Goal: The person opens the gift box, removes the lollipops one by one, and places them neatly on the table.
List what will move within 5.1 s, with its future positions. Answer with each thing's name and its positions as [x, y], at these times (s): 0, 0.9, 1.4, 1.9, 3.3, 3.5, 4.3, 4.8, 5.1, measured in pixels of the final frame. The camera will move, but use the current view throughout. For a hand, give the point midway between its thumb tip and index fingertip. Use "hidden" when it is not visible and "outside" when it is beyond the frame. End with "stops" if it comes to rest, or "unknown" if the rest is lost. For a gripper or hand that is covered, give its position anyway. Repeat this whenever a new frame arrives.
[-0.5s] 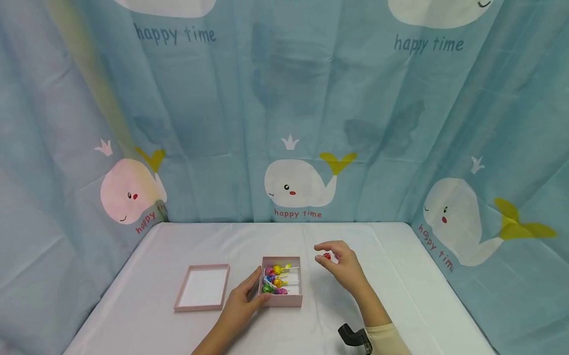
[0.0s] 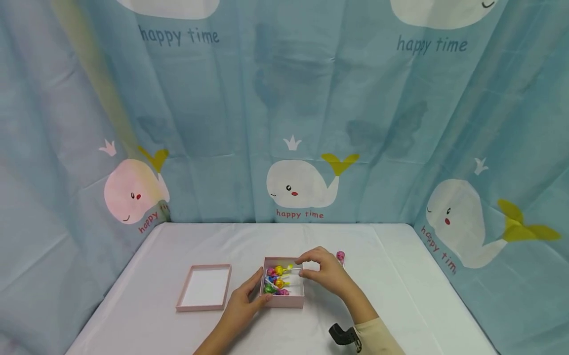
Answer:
pink lollipop: [284, 292] [284, 292] [284, 292] [284, 292] [282, 290] [282, 290] [280, 284] [278, 277] [278, 274]
right hand: [291, 270] [277, 294] [275, 296] [275, 296] [274, 291] [274, 293] [272, 288] [269, 281] [267, 277]

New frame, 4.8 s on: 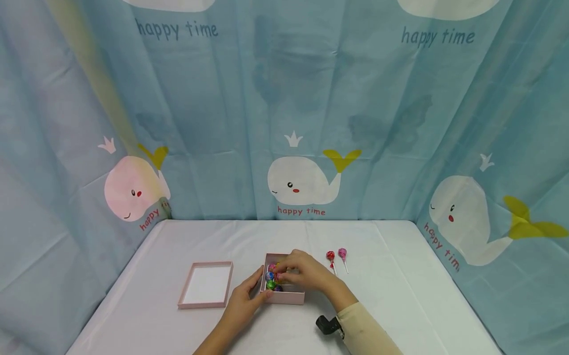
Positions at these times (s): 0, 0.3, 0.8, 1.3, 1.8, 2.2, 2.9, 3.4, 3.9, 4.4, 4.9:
pink lollipop: [279, 275] [279, 272] [280, 267] [299, 254] [329, 249] [351, 246] [357, 251] [354, 254] stops
right hand: [270, 279] [268, 275] [270, 268] [291, 256] [322, 250] [345, 245] [351, 247] stops

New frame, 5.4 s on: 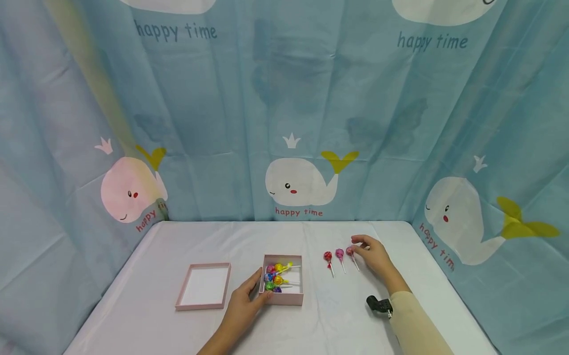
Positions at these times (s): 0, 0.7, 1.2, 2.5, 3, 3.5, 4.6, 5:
golden yellow lollipop: [278, 280] [278, 280] [278, 280] [278, 280] [276, 285] [276, 285] [275, 273] [286, 263]
right hand: [348, 245] [314, 240] [284, 252] [268, 284] [268, 287] [267, 288] [266, 276] [279, 265]

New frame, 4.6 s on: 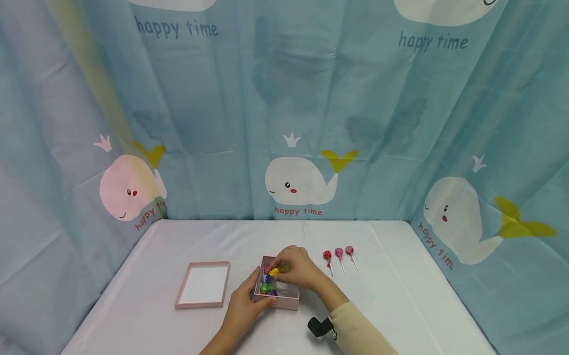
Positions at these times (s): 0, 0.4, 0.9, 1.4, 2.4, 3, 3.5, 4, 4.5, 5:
golden yellow lollipop: [275, 272] [286, 262] [309, 256] [326, 248] [370, 241] [367, 244] [362, 246] [361, 250] stops
right hand: [266, 274] [279, 264] [301, 259] [321, 250] [366, 243] [362, 245] [358, 247] [356, 249] [356, 248] [358, 245]

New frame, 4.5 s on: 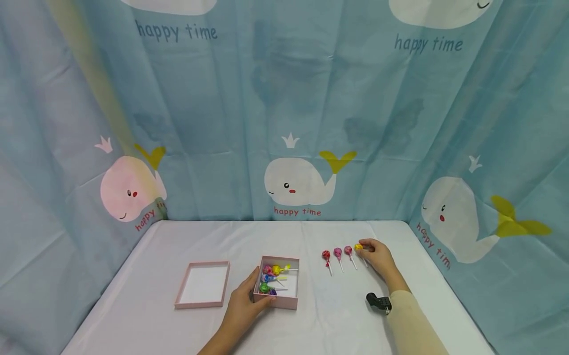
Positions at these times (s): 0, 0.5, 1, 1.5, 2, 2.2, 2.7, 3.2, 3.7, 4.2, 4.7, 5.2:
right hand: [355, 248] [357, 245] [350, 234] [328, 236] [302, 255] [292, 265] [273, 279] [266, 293] [263, 299] stops

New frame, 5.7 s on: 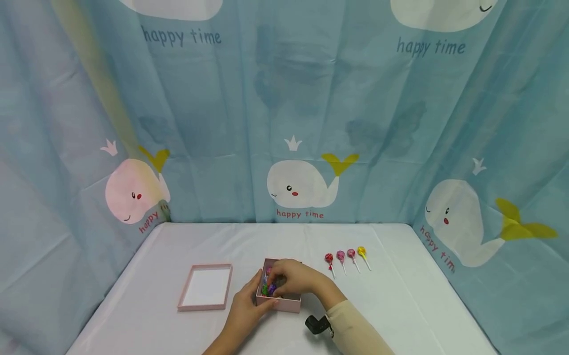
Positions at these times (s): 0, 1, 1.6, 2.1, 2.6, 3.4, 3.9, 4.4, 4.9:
purple lollipop: [273, 288] [292, 261] [323, 243] [351, 234] [367, 238] [371, 249] stops
right hand: [265, 294] [283, 264] [316, 245] [344, 236] [362, 238] [367, 248] stops

